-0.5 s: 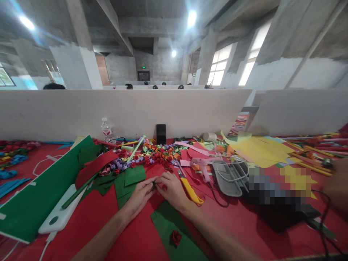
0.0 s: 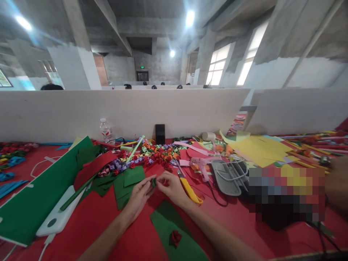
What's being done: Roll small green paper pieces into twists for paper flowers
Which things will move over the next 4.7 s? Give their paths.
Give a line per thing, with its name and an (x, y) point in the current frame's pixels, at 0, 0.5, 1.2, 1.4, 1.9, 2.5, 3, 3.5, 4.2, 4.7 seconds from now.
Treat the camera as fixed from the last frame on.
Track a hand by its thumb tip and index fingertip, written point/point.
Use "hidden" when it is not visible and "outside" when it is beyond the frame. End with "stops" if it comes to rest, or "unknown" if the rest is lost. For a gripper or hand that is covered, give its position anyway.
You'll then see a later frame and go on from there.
small green paper twist: (153, 183) (154, 188) (151, 176) (151, 178) (152, 183) (153, 185) (149, 176) (150, 177) (153, 177) (152, 179)
left hand: (151, 182)/(155, 175) (154, 186)/(159, 183) (151, 179)/(152, 174) (150, 179)/(151, 175) (151, 181)/(154, 180) (152, 183)/(156, 183) (148, 177)/(148, 172) (149, 179)/(149, 173) (152, 182)/(153, 176) (151, 181)/(152, 177)
right hand: (158, 182)/(156, 183) (157, 189)/(156, 192) (154, 177)/(155, 178) (155, 179)/(153, 180) (155, 183)/(154, 184) (157, 186)/(156, 186) (156, 177)/(154, 176) (154, 178)/(153, 179) stops

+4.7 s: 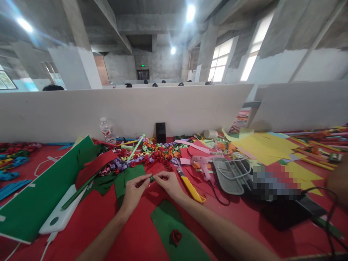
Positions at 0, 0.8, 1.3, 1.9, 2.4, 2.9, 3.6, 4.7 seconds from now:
small green paper twist: (152, 178) (152, 179) (152, 181) (153, 184) (153, 185) (154, 186) (154, 185) (150, 177)
left hand: (151, 180)/(152, 176) (152, 181)/(152, 176) (150, 181)/(151, 176) (151, 183)/(152, 180) (152, 184)/(154, 181) (153, 185)/(156, 182) (153, 184)/(155, 181) (148, 178)/(148, 175)
right hand: (154, 177)/(153, 179) (153, 178)/(153, 181) (155, 180)/(154, 183) (155, 183)/(156, 184) (157, 186)/(158, 187) (158, 188)/(158, 188) (157, 186)/(158, 187) (158, 178)/(155, 169)

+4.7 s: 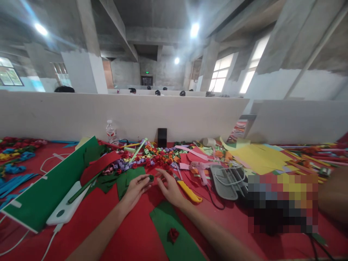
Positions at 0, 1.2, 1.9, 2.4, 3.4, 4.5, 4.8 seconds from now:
small green paper twist: (151, 178) (153, 180) (154, 182) (153, 181) (153, 184) (155, 187) (154, 189)
left hand: (149, 179)/(149, 176) (152, 181)/(152, 177) (152, 181)/(154, 178) (152, 181)/(154, 177) (153, 183)/(154, 180) (155, 188)/(157, 185) (154, 190)/(157, 190)
right hand: (159, 179)/(156, 171) (155, 184)/(155, 182) (157, 181)/(157, 184) (157, 181)/(157, 183) (156, 185)/(155, 186) (158, 188)/(156, 190) (157, 191)/(158, 193)

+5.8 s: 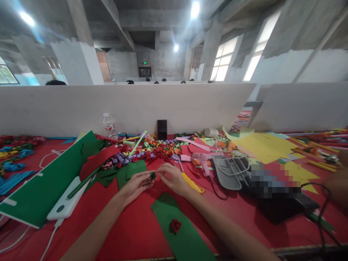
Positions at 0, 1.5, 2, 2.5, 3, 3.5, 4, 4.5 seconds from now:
small green paper twist: (153, 175) (151, 173) (154, 170) (161, 162) stops
long green paper sheet: (177, 226) (177, 226) (177, 226) (177, 226) (175, 229) (174, 216) stops
stack of green paper squares: (136, 168) (136, 168) (136, 168) (136, 168) (136, 168) (137, 167) (155, 160) (159, 171)
left hand: (151, 175)/(153, 172) (149, 175)/(151, 168) (156, 173)/(156, 167) (144, 173)/(148, 172) (124, 173)/(127, 171) (133, 174)/(138, 171) (151, 162)/(154, 160) (153, 169)/(153, 174)
right hand: (160, 174)/(156, 172) (165, 167)/(161, 162) (201, 160)/(199, 154) (190, 182)/(184, 180) (169, 206)/(163, 204) (166, 184)/(162, 182) (169, 167)/(167, 159) (165, 170)/(163, 170)

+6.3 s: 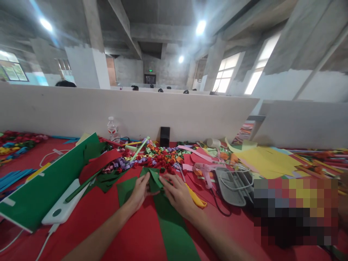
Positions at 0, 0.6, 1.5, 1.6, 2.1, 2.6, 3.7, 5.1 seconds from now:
single green paper square: (156, 181) (162, 195) (165, 195) (164, 193) (157, 188) (155, 179) (159, 182) (162, 189)
left hand: (152, 174)/(155, 175) (162, 184)/(158, 192) (166, 189)/(161, 196) (164, 187)/(159, 193) (158, 179)/(155, 185) (151, 172)/(151, 174) (163, 185)/(162, 173) (162, 183)/(162, 187)
right hand: (166, 187)/(159, 177) (165, 183)/(164, 180) (174, 174)/(171, 178) (174, 174)/(170, 175) (162, 188)/(165, 197) (163, 192)/(162, 177) (172, 178)/(172, 182) (165, 187)/(166, 182)

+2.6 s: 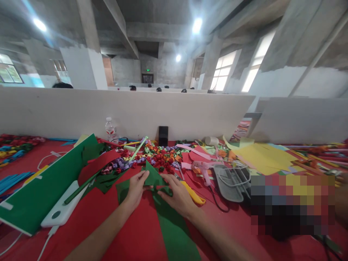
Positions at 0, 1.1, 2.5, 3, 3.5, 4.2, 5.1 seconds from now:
single green paper square: (154, 178) (158, 181) (161, 188) (161, 188) (161, 187) (162, 196) (161, 196)
left hand: (150, 171)/(150, 173) (162, 184)/(161, 172) (161, 182)/(161, 186) (160, 180)/(157, 186) (160, 181)/(159, 185) (157, 195)/(158, 196) (151, 208)/(160, 210)
right hand: (162, 191)/(161, 175) (171, 176)/(171, 180) (164, 185)/(165, 181) (163, 185)/(165, 187) (164, 186)/(166, 187) (166, 197)/(166, 196) (169, 211)/(159, 209)

